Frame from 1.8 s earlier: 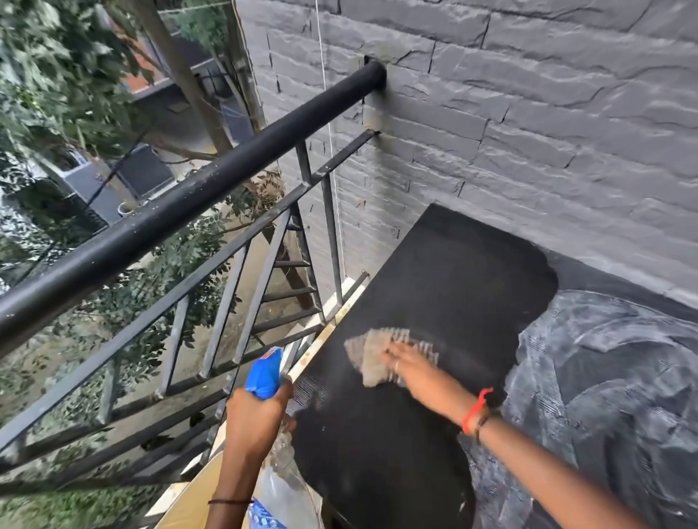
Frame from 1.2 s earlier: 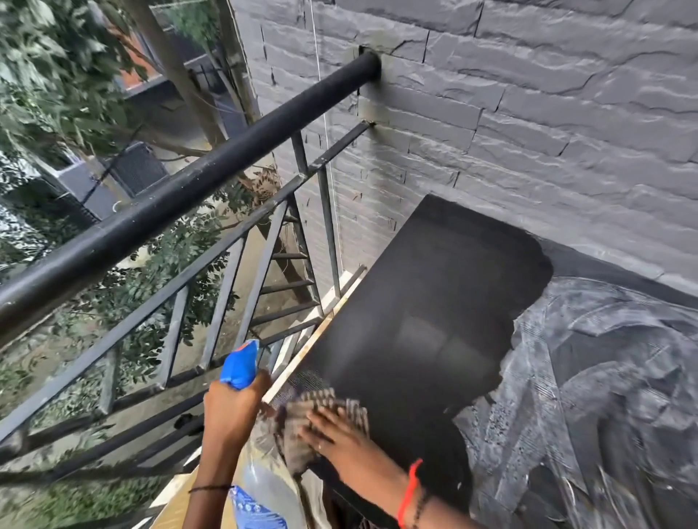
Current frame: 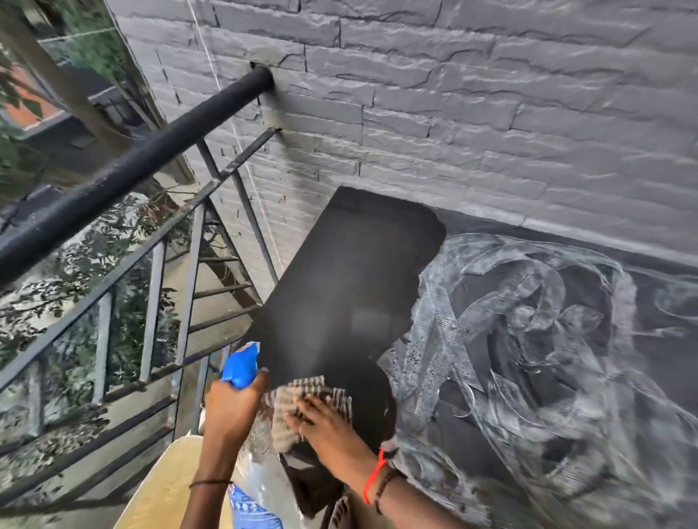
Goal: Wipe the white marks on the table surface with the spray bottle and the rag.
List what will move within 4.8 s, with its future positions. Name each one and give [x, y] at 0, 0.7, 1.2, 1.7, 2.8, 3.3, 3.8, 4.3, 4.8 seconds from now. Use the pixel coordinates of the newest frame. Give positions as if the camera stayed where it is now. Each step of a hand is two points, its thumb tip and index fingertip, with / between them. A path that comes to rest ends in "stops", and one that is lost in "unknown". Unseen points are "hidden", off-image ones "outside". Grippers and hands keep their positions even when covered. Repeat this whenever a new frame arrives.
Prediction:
clear spray bottle with blue nozzle: [257, 458] [362, 509] [422, 520] outside outside [352, 516] [345, 447] [330, 414] [308, 404]
checked beige rag: [308, 411] [473, 509] [473, 508] [480, 500] [444, 475] [469, 389] [490, 427] [395, 385] [449, 337]
left hand: [273, 370]/[261, 387] [394, 424]/[381, 443] [471, 428]/[443, 443] outside [391, 469]/[379, 489] [378, 434]/[369, 445] [367, 372]/[365, 386] [350, 345]/[347, 356] [328, 335]/[324, 345]
right hand: [319, 432]/[289, 426] [486, 527]/[459, 483] outside/[452, 483] outside/[445, 505] outside/[423, 492] [479, 416]/[452, 381] [522, 473]/[482, 423] [412, 429]/[381, 397] [458, 361]/[436, 332]

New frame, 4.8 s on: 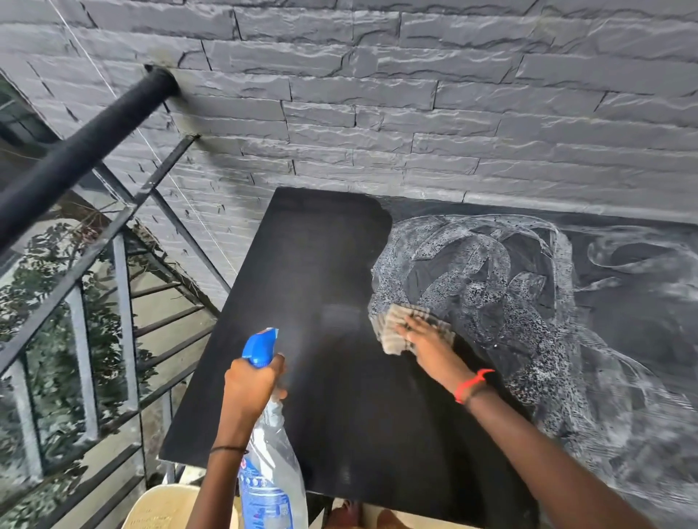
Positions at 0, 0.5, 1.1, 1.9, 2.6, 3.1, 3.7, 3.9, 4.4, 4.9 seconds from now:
clear spray bottle with blue nozzle: [268, 436] [255, 427] [330, 377] [403, 302] [390, 371] [364, 385] [346, 359] [347, 345] [359, 330] [355, 308]
checked beige rag: [408, 328] [371, 440] [425, 359] [439, 374] [434, 371] [452, 357] [397, 314] [433, 331] [420, 267] [485, 266]
left hand: [279, 358]/[278, 368] [268, 350]/[263, 359] [350, 310]/[347, 320] [438, 233]/[426, 247] [416, 303]/[401, 318] [381, 317]/[372, 331] [355, 300]/[354, 307] [354, 284]/[354, 290] [365, 271]/[363, 278] [363, 250]/[366, 258]
right hand: [420, 351]/[395, 326] [383, 449]/[364, 453] [446, 379]/[413, 348] [451, 450]/[417, 388] [448, 442]/[418, 394] [470, 377]/[442, 343] [407, 337]/[383, 311] [458, 384]/[427, 349] [429, 276]/[408, 259] [502, 282]/[479, 255]

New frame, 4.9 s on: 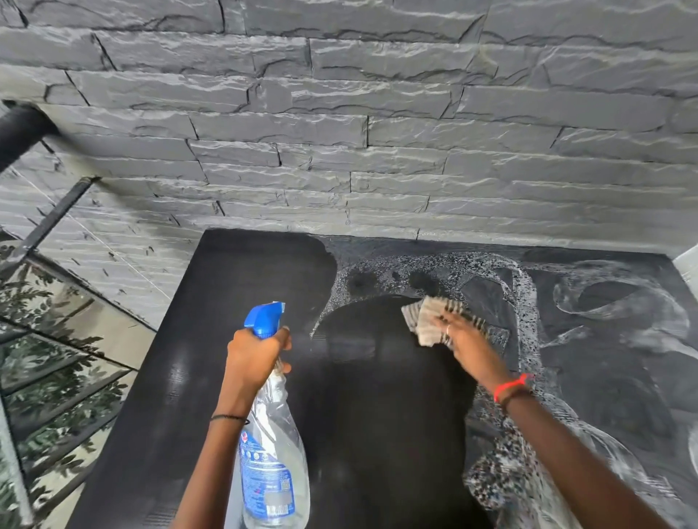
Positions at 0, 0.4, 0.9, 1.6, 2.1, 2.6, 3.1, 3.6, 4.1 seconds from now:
clear spray bottle with blue nozzle: [270, 417] [268, 388] [262, 383] [253, 362] [240, 360] [237, 384] [230, 406] [229, 452] [265, 489]
checked beige rag: [441, 322] [372, 317] [407, 258] [376, 253] [343, 247] [371, 258] [366, 354] [325, 397] [387, 367]
left hand: [283, 333]/[286, 344] [280, 310]/[282, 320] [273, 308]/[276, 316] [266, 299]/[266, 310] [254, 298]/[253, 309] [249, 313]/[249, 323] [247, 327]/[245, 337] [240, 363]/[239, 373] [278, 397]/[282, 412]
right hand: [460, 340]/[434, 309] [391, 337]/[362, 311] [413, 271]/[399, 262] [376, 261]/[367, 250] [344, 251]/[341, 247] [368, 266]/[364, 257] [369, 377]/[357, 361] [327, 426]/[317, 420] [386, 385]/[375, 379]

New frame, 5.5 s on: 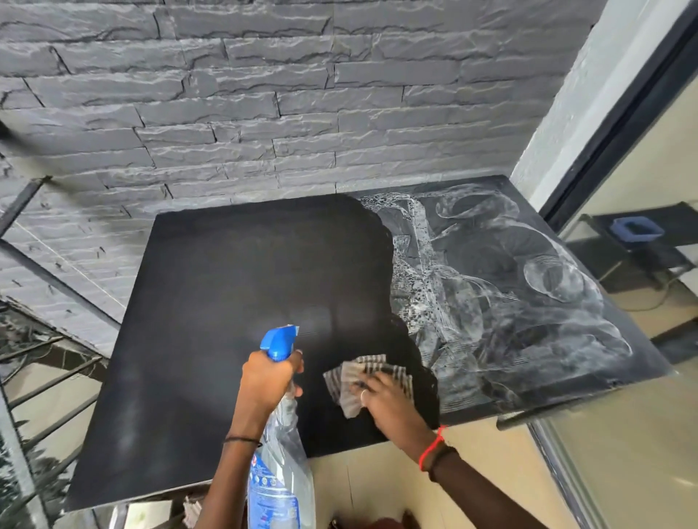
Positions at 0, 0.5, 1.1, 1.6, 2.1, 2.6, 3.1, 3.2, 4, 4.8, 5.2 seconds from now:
clear spray bottle with blue nozzle: [281, 434] [352, 428] [431, 399] [467, 454] [427, 484] [411, 461] [392, 408] [391, 396] [367, 330] [387, 286] [402, 245]
checked beige rag: [366, 383] [489, 396] [493, 395] [497, 396] [497, 393] [438, 369] [486, 324] [464, 308] [413, 293] [464, 313] [466, 311]
left hand: [297, 358]/[298, 371] [373, 354]/[367, 366] [455, 323]/[443, 335] [486, 378]/[473, 392] [440, 409]/[429, 422] [414, 390]/[415, 401] [397, 343]/[398, 353] [395, 334]/[398, 342] [377, 274]/[374, 283] [399, 229]/[396, 239] [418, 188]/[411, 202]
right hand: [371, 422]/[355, 405] [506, 426]/[486, 408] [499, 433]/[482, 405] [505, 429]/[485, 408] [513, 440]/[490, 406] [444, 386]/[430, 393] [494, 347]/[475, 331] [469, 317]/[452, 313] [416, 302]/[405, 305] [472, 342]/[451, 328] [463, 332]/[452, 312]

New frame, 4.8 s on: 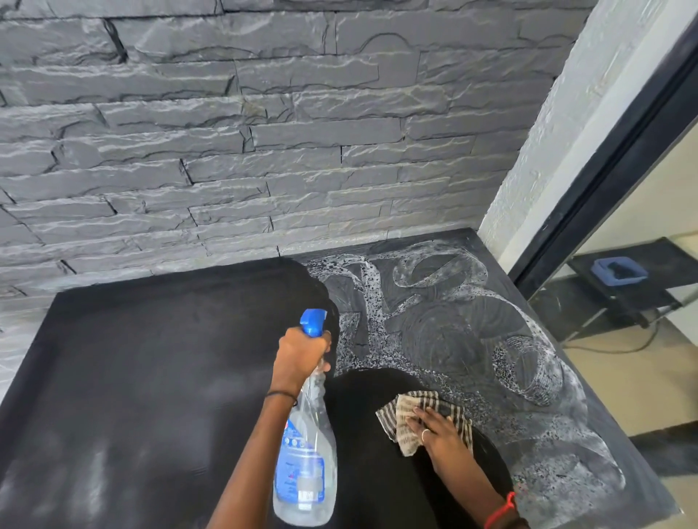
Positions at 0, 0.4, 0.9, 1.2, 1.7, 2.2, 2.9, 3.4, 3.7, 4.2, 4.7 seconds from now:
clear spray bottle with blue nozzle: [309, 420] [332, 357] [358, 435] [324, 474] [300, 480] [298, 435] [293, 389] [291, 370] [285, 357] [271, 349] [255, 340]
checked beige rag: [421, 421] [422, 422] [420, 422] [420, 420] [398, 351] [383, 393] [347, 356] [364, 275] [331, 323] [345, 260] [359, 277]
left hand: [328, 337]/[326, 348] [351, 282]/[347, 294] [377, 358]/[370, 371] [337, 390]/[329, 406] [309, 401]/[307, 416] [303, 363]/[305, 373] [295, 326]/[296, 335] [293, 310]/[295, 320] [287, 299]/[288, 309] [272, 290]/[275, 299] [258, 285]/[261, 291]
right hand: [430, 465]/[405, 442] [419, 452]/[405, 424] [425, 491]/[402, 444] [434, 494]/[405, 447] [400, 364]/[386, 351] [394, 418]/[379, 420] [353, 374]/[339, 383] [367, 283]/[354, 276] [338, 336]/[320, 342] [344, 269]/[338, 267] [360, 285]/[346, 276]

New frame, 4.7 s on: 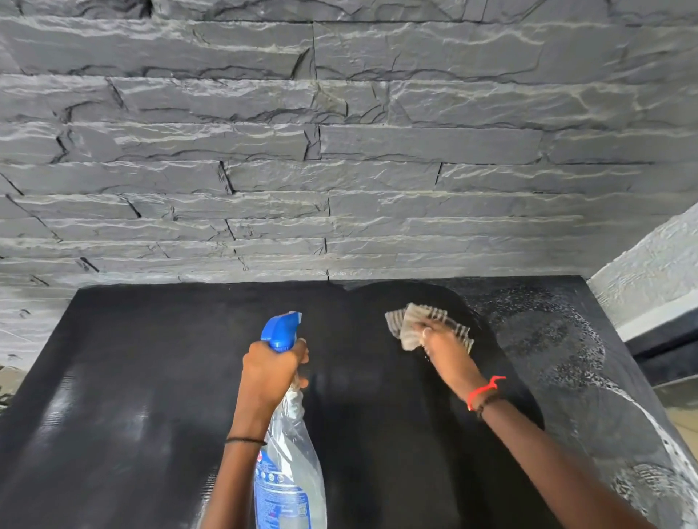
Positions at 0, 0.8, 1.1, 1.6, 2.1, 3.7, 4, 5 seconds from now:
clear spray bottle with blue nozzle: [288, 430] [257, 454] [267, 464] [323, 468] [420, 445] outside outside [481, 473]
checked beige rag: [426, 328] [357, 289] [462, 295] [389, 404] [482, 473] [526, 496] [498, 474] [608, 413]
left hand: [300, 345]/[303, 355] [268, 371]/[270, 384] [280, 381]/[282, 393] [355, 377]/[348, 388] [473, 355]/[470, 365] outside [520, 520]/outside [494, 374]/[493, 377]
right hand: [427, 339]/[409, 322] [368, 301]/[353, 295] [465, 307]/[457, 293] [391, 430]/[371, 424] [478, 514]/[450, 508] [488, 494]/[481, 453] [495, 489]/[476, 462] [620, 428]/[591, 409]

